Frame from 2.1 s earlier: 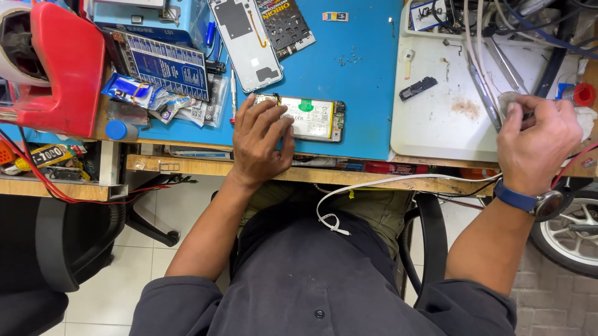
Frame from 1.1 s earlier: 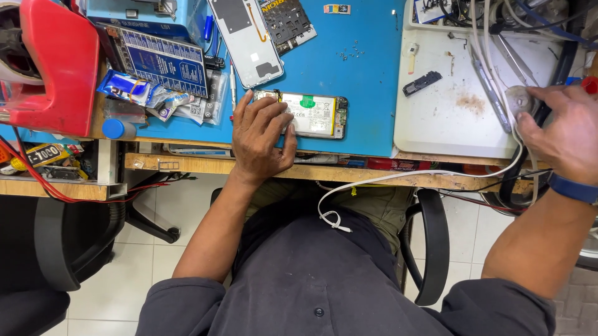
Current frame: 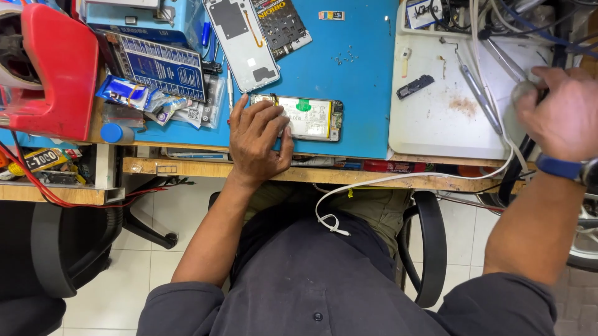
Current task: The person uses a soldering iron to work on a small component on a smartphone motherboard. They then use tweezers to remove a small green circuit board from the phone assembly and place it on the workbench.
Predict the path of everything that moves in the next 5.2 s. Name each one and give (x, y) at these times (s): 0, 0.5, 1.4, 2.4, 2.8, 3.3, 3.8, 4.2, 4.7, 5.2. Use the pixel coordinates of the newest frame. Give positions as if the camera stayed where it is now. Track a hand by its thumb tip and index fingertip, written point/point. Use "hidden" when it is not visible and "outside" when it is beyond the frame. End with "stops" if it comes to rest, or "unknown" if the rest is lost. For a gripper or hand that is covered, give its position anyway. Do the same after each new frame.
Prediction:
metal tweezers: (506, 63) (500, 87) (483, 160) (349, 166) (348, 166) stops
round grey disc: (525, 96) (523, 99) (517, 105) stops
left hand: (289, 129)/(288, 123) (288, 127)/(286, 123) (293, 128)/(289, 123) (334, 138)/(320, 105) stops
right hand: (533, 89)/(536, 70) (512, 67)/(518, 60) (472, 140)/(483, 128) (343, 155)/(342, 142) (341, 154)/(340, 142) (342, 156)/(341, 143) (333, 153)/(329, 143) stops

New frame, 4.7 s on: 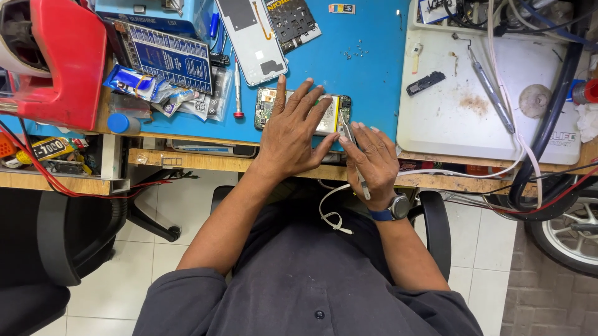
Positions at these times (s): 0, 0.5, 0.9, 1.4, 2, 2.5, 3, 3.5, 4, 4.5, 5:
opened smartphone with exposed battery: (303, 112) (303, 112) (303, 112) (303, 112) (302, 113) (303, 119) (301, 111) (301, 112) (301, 111) (315, 114) (318, 108)
metal tweezers: (356, 159) (355, 160) (352, 159) (422, 171) (393, 115) (383, 107) (382, 85) stops
left hand: (341, 132)/(332, 98) (340, 132)/(332, 99) (339, 133)/(339, 101) (341, 142)/(344, 114) (343, 114)/(338, 108) (345, 134)/(342, 106) (325, 137)/(320, 123) (319, 134)/(317, 126) (316, 131)/(313, 115) (320, 133)/(306, 106) (318, 130)/(304, 105)
right hand: (347, 146)/(338, 137) (344, 148)/(340, 139) (341, 146)/(334, 137) (412, 152)/(421, 133) (379, 103)/(393, 87) (375, 104)/(384, 88) (349, 122)/(350, 105) (345, 116)/(349, 92) (347, 130)/(343, 78) (346, 144)/(356, 85) (340, 143)/(357, 89)

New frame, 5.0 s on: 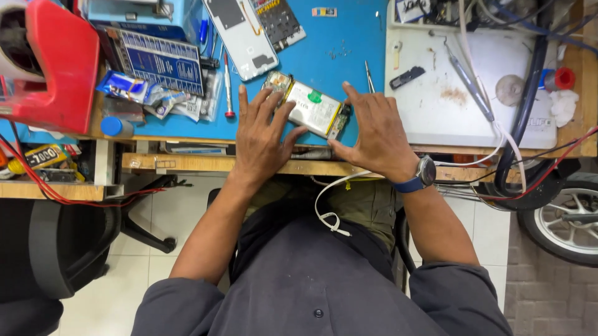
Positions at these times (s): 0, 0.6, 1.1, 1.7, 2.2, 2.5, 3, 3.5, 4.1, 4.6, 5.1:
metal tweezers: (370, 80) (370, 91) (389, 102) (392, 81) (384, 69) (366, 60) (385, 87) (392, 93) (388, 77) (379, 71) (376, 69)
left hand: (308, 128)/(294, 104) (334, 139)/(323, 101) (338, 143)/(325, 100) (334, 117)/(331, 106) stops
right hand: (330, 141)/(343, 87) (366, 114)/(375, 93) (391, 98)/(389, 79) (368, 95)/(375, 83) (370, 78)/(374, 70) (359, 71)/(367, 57) (363, 91)/(364, 87) (370, 104)/(369, 101) (358, 94)/(362, 91) (352, 94)/(355, 90) (352, 90)/(354, 88)

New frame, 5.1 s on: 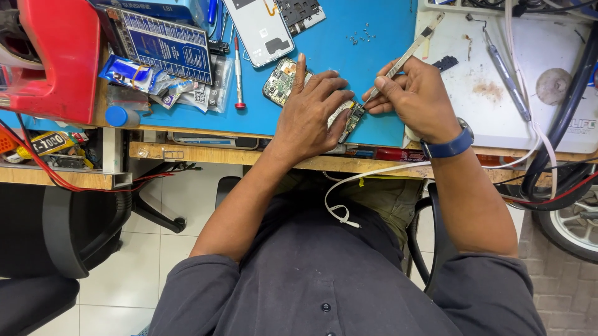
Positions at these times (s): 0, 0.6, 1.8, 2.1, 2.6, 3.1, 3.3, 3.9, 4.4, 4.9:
opened smartphone with exposed battery: (313, 100) (315, 101) (311, 101) (311, 101) (311, 101) (311, 101) (311, 101) (311, 101) (317, 83) (317, 73)
metal tweezers: (405, 59) (416, 62) (381, 71) stops
small green circuit board: (353, 119) (354, 120) (340, 101) (348, 107) (351, 102) (351, 102) (350, 102) (363, 97) (384, 91) (341, 115)
left hand: (351, 111)/(353, 96) (365, 128)/(360, 110) (340, 113)/(344, 83) (341, 120)/(348, 86) (342, 114)/(341, 106) (337, 107)/(340, 101) (335, 107)/(339, 100) (335, 120)/(336, 95) (339, 116)/(342, 63) (333, 118)/(331, 94)
right hand: (374, 79)/(377, 78) (382, 78)/(384, 76) (365, 97)/(367, 79) (357, 93)/(361, 75) (363, 90)/(362, 77) (362, 95)/(356, 78) (361, 98)/(357, 81) (372, 98)/(370, 83) (393, 95)/(393, 82) (352, 118)/(347, 101)

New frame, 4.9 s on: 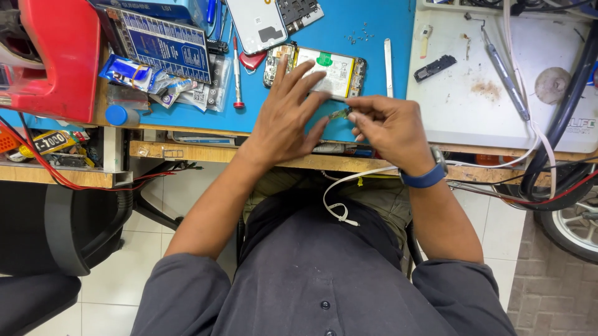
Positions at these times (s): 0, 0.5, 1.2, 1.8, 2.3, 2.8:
left hand: (332, 116)/(330, 92) (327, 118)/(320, 116) (324, 123)/(324, 121) (315, 124)/(319, 124) (319, 122)/(322, 118) (329, 120)/(326, 112)
right hand: (351, 116)/(346, 100) (348, 114)/(341, 98) (351, 116)/(350, 109) (325, 122)/(341, 113) (350, 125)/(354, 115) (343, 124)/(349, 120)

